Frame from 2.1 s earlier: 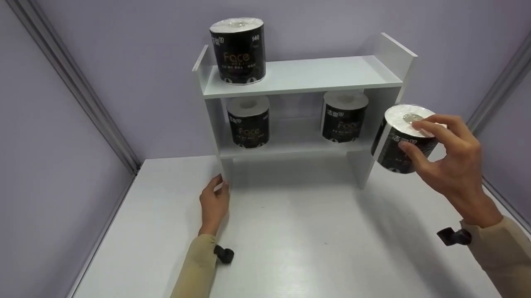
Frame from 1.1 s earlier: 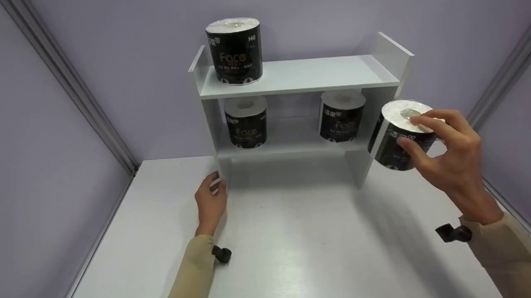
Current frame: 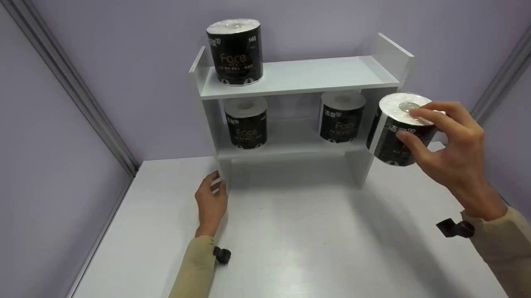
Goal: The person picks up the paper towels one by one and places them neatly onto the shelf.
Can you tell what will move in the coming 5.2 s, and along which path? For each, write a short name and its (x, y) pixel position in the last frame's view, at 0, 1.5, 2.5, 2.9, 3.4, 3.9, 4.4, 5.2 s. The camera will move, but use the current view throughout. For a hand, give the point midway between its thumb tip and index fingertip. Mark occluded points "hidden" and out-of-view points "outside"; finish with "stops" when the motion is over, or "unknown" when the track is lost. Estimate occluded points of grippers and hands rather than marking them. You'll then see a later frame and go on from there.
black-wrapped paper towel roll: (401, 129) (401, 120) (397, 115) (397, 112) (398, 107) (395, 102) (393, 99) (393, 89)
right hand: (405, 124) (406, 112) (401, 106) (401, 102) (403, 96) (400, 92) (398, 88) (399, 76)

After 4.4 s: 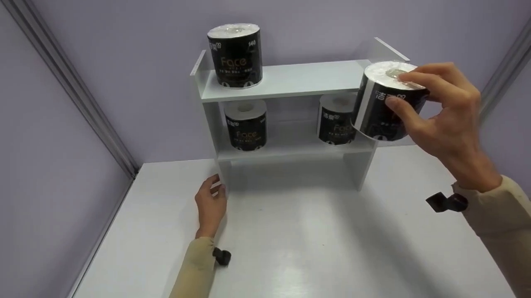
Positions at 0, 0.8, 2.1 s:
black-wrapped paper towel roll: (389, 101) (389, 92) (386, 76)
right hand: (394, 90) (395, 79) (392, 60)

